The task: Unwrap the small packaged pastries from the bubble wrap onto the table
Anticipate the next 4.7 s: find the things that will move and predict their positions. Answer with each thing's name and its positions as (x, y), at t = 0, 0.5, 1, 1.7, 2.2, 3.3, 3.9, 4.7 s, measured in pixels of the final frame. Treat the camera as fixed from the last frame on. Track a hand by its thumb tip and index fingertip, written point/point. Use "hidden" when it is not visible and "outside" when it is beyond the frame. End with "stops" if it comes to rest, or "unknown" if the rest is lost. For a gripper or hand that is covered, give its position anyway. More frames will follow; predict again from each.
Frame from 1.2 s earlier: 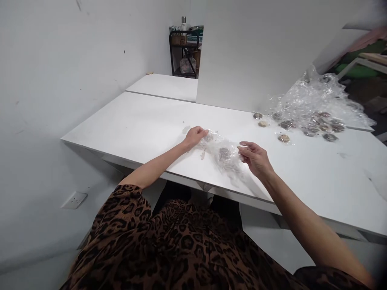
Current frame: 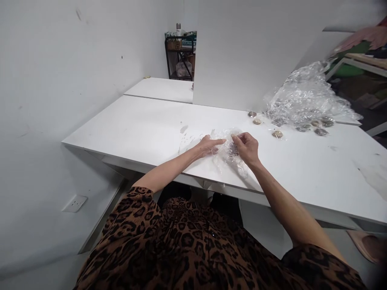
clear bubble wrap sheet: (227, 150) (226, 151) (215, 140) (228, 151) (225, 150) (216, 148) (226, 151) (240, 158)
dark red packaged pastry: (234, 150) (239, 158) (233, 159) (226, 156) hidden (209, 155) (228, 159) (237, 148)
golden brown packaged pastry: hidden hidden (213, 143) hidden hidden hidden (224, 144) hidden
left hand: (226, 139)/(218, 139) (197, 138)/(196, 136) (183, 98)/(184, 100) (231, 146)/(223, 149) (234, 141)/(223, 141) (216, 138)/(207, 144) (221, 143)/(215, 146) (237, 150)/(237, 150)
right hand: (231, 135)/(236, 142) (242, 142)/(246, 148) (226, 139)/(230, 147) (239, 121)/(243, 132) (241, 119)/(234, 129) (236, 135)/(236, 146) (261, 130)/(259, 141) (243, 155)/(252, 155)

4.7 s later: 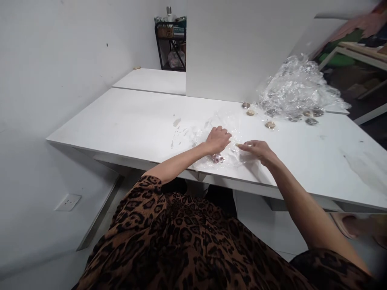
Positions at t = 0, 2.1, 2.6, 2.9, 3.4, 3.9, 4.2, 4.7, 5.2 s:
golden brown packaged pastry: hidden hidden (209, 125) (209, 125) (209, 125) (232, 120) (246, 118) (256, 116) (256, 116)
clear bubble wrap sheet: hidden (168, 92) (168, 92) (172, 91) (177, 98) (188, 109) (195, 117) (224, 125) (219, 134)
left hand: (230, 142)/(230, 142) (223, 136)/(218, 125) (176, 112)/(169, 104) (177, 95)/(168, 86) (179, 102)/(174, 97) (186, 113)/(183, 112) (194, 117)/(187, 120) (207, 113)/(215, 127) (215, 128)/(208, 132)

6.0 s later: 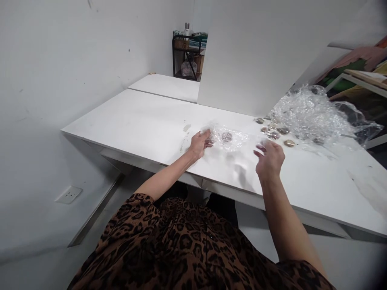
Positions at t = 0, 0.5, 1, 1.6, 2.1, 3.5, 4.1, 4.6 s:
clear bubble wrap sheet: (229, 139) (230, 144) (223, 148) (223, 155) (221, 152) (224, 147) (223, 137) (237, 140)
purple packaged pastry: (227, 137) (224, 140) (222, 143) (227, 138) (233, 134) hidden (222, 139) hidden
pale beige packaged pastry: hidden hidden hidden hidden (228, 154) hidden (238, 136) (232, 144)
left hand: (211, 130)/(207, 134) (217, 135)/(217, 136) (221, 139)/(217, 132) (219, 147)/(220, 134) (222, 137)/(219, 139) (217, 110)/(214, 118) (205, 104)/(206, 111) (224, 94)/(223, 97)
right hand: (273, 138)/(270, 142) (244, 137)/(240, 137) (228, 172)/(224, 166) (231, 135)/(230, 139) (233, 136)/(240, 138) (216, 148)/(216, 145) (235, 139)/(238, 142) (262, 122)/(261, 121)

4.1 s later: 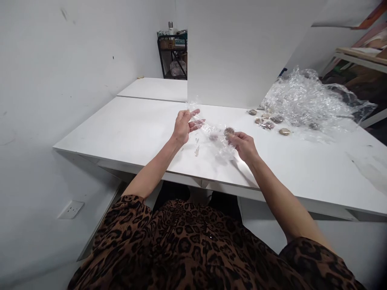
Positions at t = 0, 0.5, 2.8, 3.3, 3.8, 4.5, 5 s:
clear bubble wrap sheet: (213, 135) (227, 136) hidden hidden hidden hidden hidden
purple packaged pastry: (213, 137) hidden (249, 139) stops
pale beige packaged pastry: (229, 132) (224, 140) (233, 144) (230, 142) stops
clear bubble wrap sheet: hidden hidden (184, 95) (176, 98) (187, 101) (198, 137) (196, 134)
dark brown packaged pastry: hidden hidden hidden hidden hidden (205, 143) (196, 140)
left hand: (190, 104)/(192, 111) (207, 92)/(207, 95) (245, 144)/(241, 132) (187, 107)/(183, 96) (182, 102)/(180, 106) (195, 130)/(207, 136) (208, 145)/(202, 134)
right hand: (226, 135)/(231, 138) (250, 115)/(249, 114) unknown

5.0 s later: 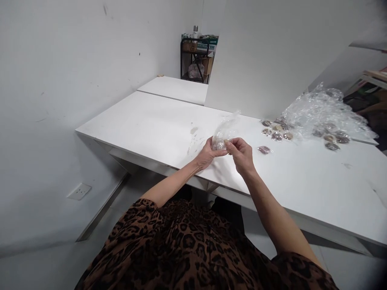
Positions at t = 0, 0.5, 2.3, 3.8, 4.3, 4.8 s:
clear bubble wrap sheet: (224, 137) (214, 144) (218, 148) (235, 144) (236, 147) (244, 140)
dark brown packaged pastry: (214, 143) (207, 138) (212, 139) hidden (239, 141) (228, 142)
left hand: (228, 149)/(221, 138) (202, 126)/(205, 129) (209, 145)/(215, 133) (231, 120)/(228, 125) (237, 121)/(234, 121) (234, 132)/(228, 133)
right hand: (225, 142)/(228, 146) (229, 166)/(230, 165) (239, 139)/(243, 140) (241, 132)/(243, 132) (240, 135)/(244, 136) unknown

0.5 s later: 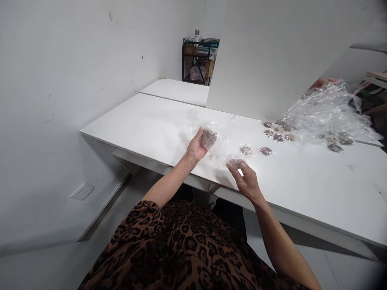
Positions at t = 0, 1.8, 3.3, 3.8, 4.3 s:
clear bubble wrap sheet: (215, 143) (219, 147) (236, 143) (237, 146) (245, 139)
dark brown packaged pastry: (208, 139) (214, 139) hidden (241, 141) (229, 142)
left hand: (203, 127)/(206, 130) (210, 145)/(216, 133) (232, 121)/(229, 125) (238, 121)/(235, 122) (235, 132)/(229, 133)
right hand: (230, 166)/(231, 165) (240, 139)/(245, 140) (243, 133)/(244, 132) (241, 135)/(245, 136) unknown

